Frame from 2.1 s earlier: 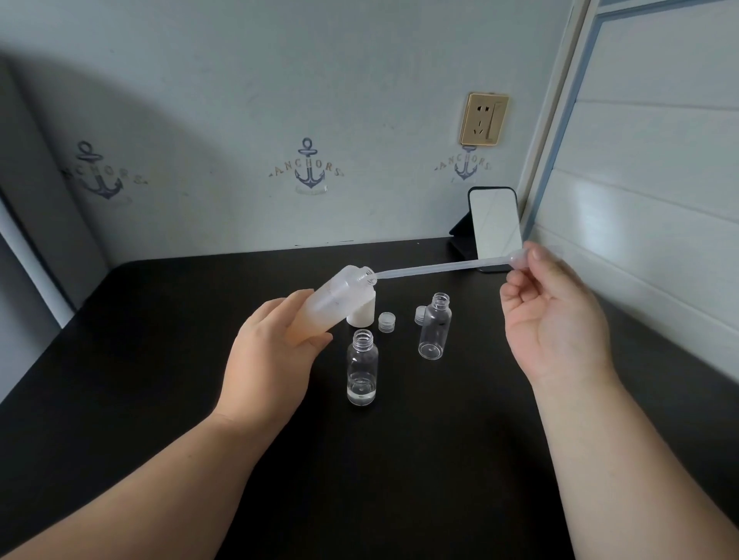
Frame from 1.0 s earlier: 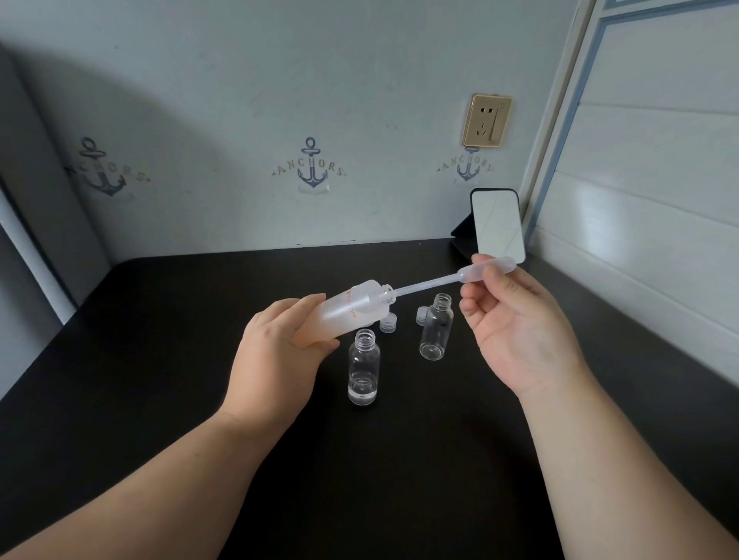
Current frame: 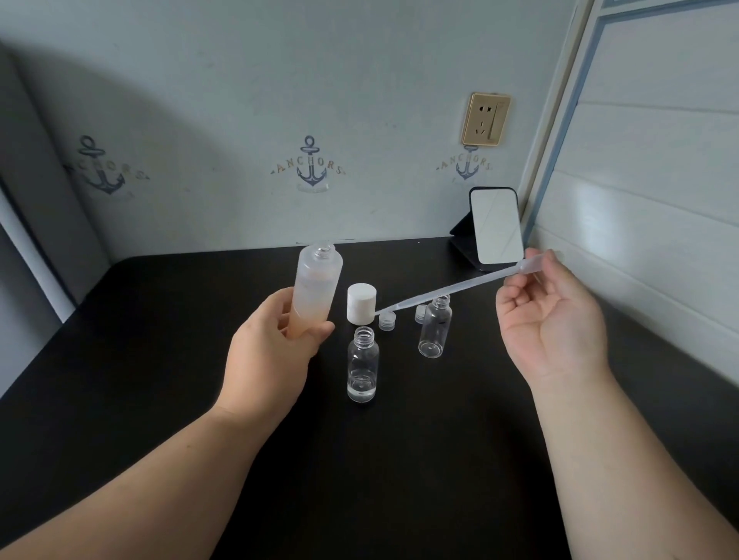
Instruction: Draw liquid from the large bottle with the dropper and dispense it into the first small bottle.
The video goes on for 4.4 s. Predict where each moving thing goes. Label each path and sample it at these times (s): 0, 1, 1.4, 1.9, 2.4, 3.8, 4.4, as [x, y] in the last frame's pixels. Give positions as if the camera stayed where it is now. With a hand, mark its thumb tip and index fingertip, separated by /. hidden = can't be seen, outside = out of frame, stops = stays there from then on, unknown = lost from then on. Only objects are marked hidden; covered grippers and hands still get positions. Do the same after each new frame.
large frosted orange bottle: [314, 291] [313, 302] [313, 302] [313, 302] [313, 302] [312, 300] [325, 301]
translucent plastic dropper: [462, 285] [456, 293] [458, 291] [450, 300] [449, 301] [449, 267] [446, 254]
left hand: [326, 320]/[306, 290] [307, 344]/[311, 319] [380, 387]/[365, 347] [363, 384]/[370, 351] [367, 382]/[372, 349] [336, 326]/[292, 276] [333, 334]/[322, 294]
right hand: [533, 255]/[521, 254] [523, 253]/[517, 253] [523, 251]/[520, 256] [520, 252]/[524, 258] [516, 256]/[515, 253] [520, 257]/[509, 252] [523, 253]/[513, 247]

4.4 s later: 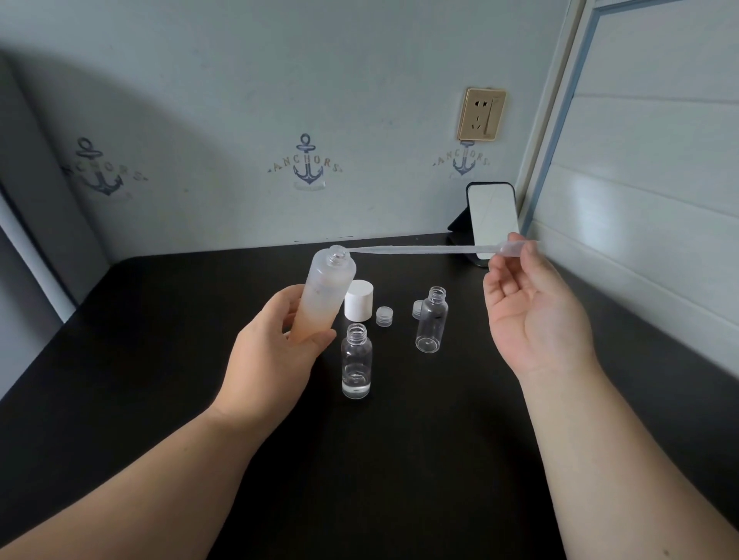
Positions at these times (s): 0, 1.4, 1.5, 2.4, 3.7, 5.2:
large frosted orange bottle: [321, 298] [338, 310] [338, 309] [320, 291] [311, 299] [311, 299]
translucent plastic dropper: [440, 249] [409, 284] [410, 284] [454, 261] [451, 287] [455, 290]
left hand: [329, 330]/[318, 291] [323, 339]/[319, 293] [323, 340]/[319, 292] [319, 324]/[307, 288] [315, 334]/[324, 324] [369, 380]/[369, 349]
right hand: [517, 246]/[506, 241] [459, 267]/[448, 258] [463, 267]/[449, 261] [529, 249]/[515, 249] [514, 247]/[512, 251] [510, 252]/[505, 245]

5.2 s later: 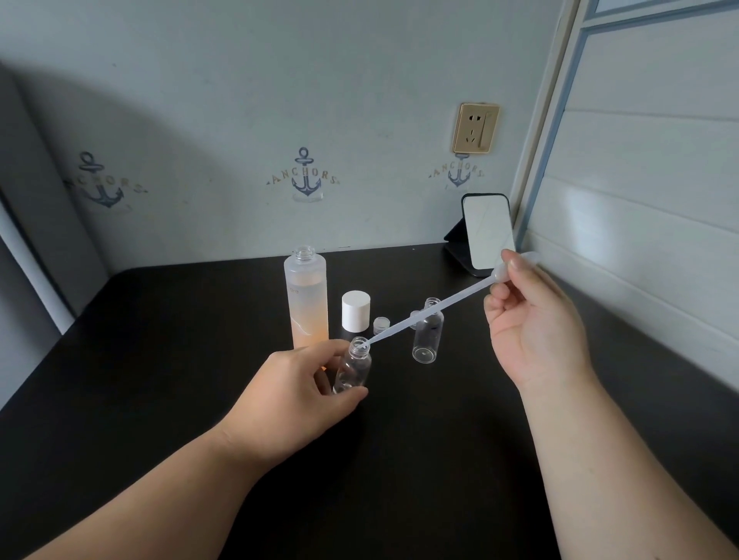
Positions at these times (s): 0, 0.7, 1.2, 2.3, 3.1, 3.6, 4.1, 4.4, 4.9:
large frosted orange bottle: [308, 309] [308, 309] [309, 313] [330, 318] [335, 324] [325, 315] [312, 303] [309, 306] [306, 314]
translucent plastic dropper: [450, 301] [432, 284] [430, 269] [439, 281] [401, 298] [439, 277] [451, 278] [451, 297] [447, 300]
left hand: [366, 391]/[366, 361] [286, 324]/[281, 313] [327, 331]/[307, 305] [316, 345]/[313, 301] [319, 348]/[311, 300] [315, 342]/[308, 303] [318, 333]/[306, 317] [324, 331]/[302, 309] [328, 339]/[296, 299]
right hand: [504, 265]/[498, 257] [504, 265]/[492, 261] [503, 264]/[490, 259] [497, 265]/[496, 260] [453, 283]/[442, 274] [504, 265]/[495, 260] [518, 263]/[513, 260] [511, 266]/[505, 262] [507, 266]/[499, 262]

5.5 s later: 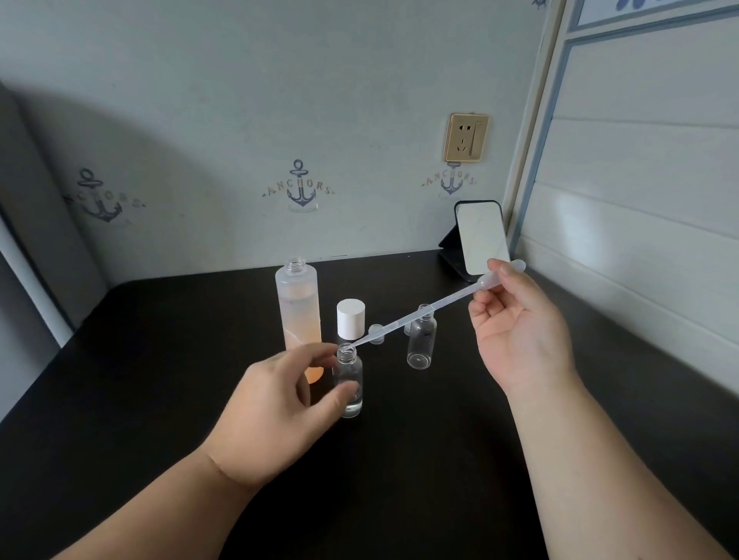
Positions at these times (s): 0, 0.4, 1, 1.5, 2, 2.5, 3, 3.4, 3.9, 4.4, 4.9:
large frosted orange bottle: [300, 321] [300, 321] [300, 321] [300, 321] [300, 321] [300, 321] [306, 316] [312, 316] [320, 325] [327, 329] [325, 329]
translucent plastic dropper: [438, 305] [439, 305] [435, 311] [438, 309] [440, 296] [430, 284] [425, 274] [436, 273] [427, 286] [395, 302] [393, 302]
left hand: [354, 387]/[345, 353] [359, 396]/[354, 358] [357, 395]/[362, 361] [358, 397]/[361, 359] [366, 402]/[345, 355] [302, 339]/[271, 298] [323, 344]/[312, 319] [316, 345]/[309, 312] [310, 352]/[304, 310] stops
right hand: [495, 267]/[490, 274] [493, 268]/[493, 268] [484, 270]/[483, 268] [488, 271]/[484, 266] [497, 268]/[491, 267] [495, 270]/[487, 265] [495, 266]/[487, 261] [503, 266]/[493, 261] [485, 271]/[484, 268] [446, 285]/[440, 275] [444, 286]/[434, 277]

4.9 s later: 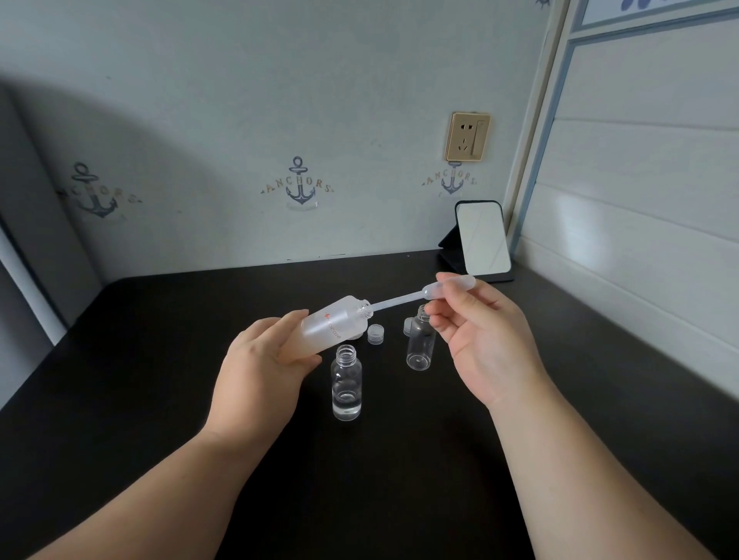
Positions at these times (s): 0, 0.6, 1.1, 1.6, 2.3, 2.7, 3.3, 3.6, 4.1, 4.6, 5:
large frosted orange bottle: [324, 329] [307, 318] [288, 312] [288, 319] [289, 319] [289, 319] [289, 319] [289, 319] [289, 319] [294, 320] [304, 315]
translucent plastic dropper: [394, 303] [436, 279] [442, 305] [438, 308] [437, 306] [439, 308] [437, 311] [438, 300] [427, 286] [420, 281] [429, 273]
small clear bottle with liquid: [346, 383] [346, 383] [346, 383] [346, 383] [347, 383] [336, 375] [334, 374] [342, 379] stops
left hand: [311, 356]/[301, 307] [303, 342]/[293, 308] [308, 334]/[282, 313] [294, 322]/[273, 303] [367, 404]/[349, 357] [353, 395]/[351, 362] [355, 396]/[356, 364] [363, 398]/[348, 366] [283, 324]/[278, 318] [310, 336]/[292, 306] [309, 342]/[302, 310]
right hand: [446, 287]/[436, 278] [501, 269]/[491, 265] [503, 268]/[493, 270] [498, 270]/[487, 268] [494, 269]/[488, 266] [492, 268]/[491, 267] [488, 274]/[484, 267] [499, 271]/[489, 266] [495, 272]/[485, 267] [490, 270]/[479, 265] [501, 269]/[487, 265]

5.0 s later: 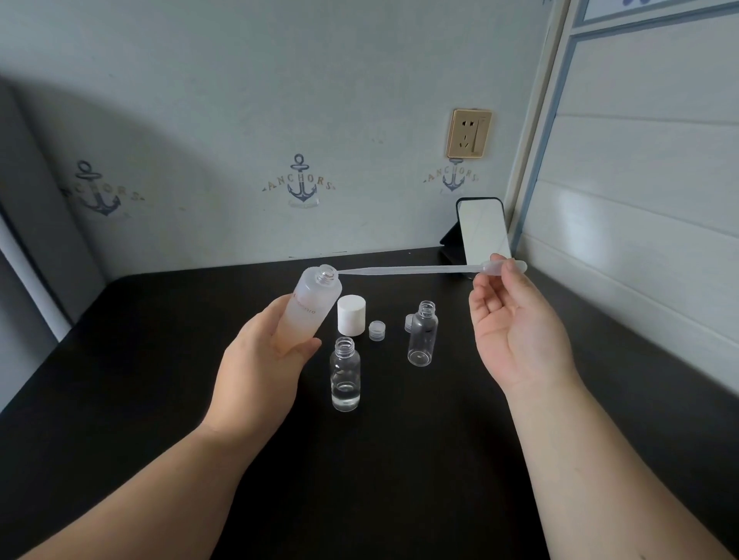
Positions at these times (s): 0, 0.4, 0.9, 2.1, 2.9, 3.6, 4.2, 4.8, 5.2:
large frosted orange bottle: [306, 311] [310, 319] [322, 325] [309, 318] [289, 315] stops
translucent plastic dropper: [430, 269] [432, 281] [403, 298] [431, 280] [440, 299] [440, 301] [442, 301] [435, 309] [435, 310]
left hand: [311, 338]/[304, 306] [301, 344]/[290, 297] [308, 349]/[303, 299] [301, 343]/[285, 295] [310, 330]/[277, 299] [296, 345]/[299, 336] [355, 393]/[350, 362] [349, 389]/[354, 351] [349, 390]/[352, 350]
right hand: [501, 265]/[488, 261] [492, 269]/[489, 265] [453, 279]/[448, 274] [501, 267]/[485, 264] [499, 264]/[490, 266] [501, 267]/[488, 265] [498, 266]/[491, 264] [488, 270]/[484, 270] [488, 270]/[486, 269]

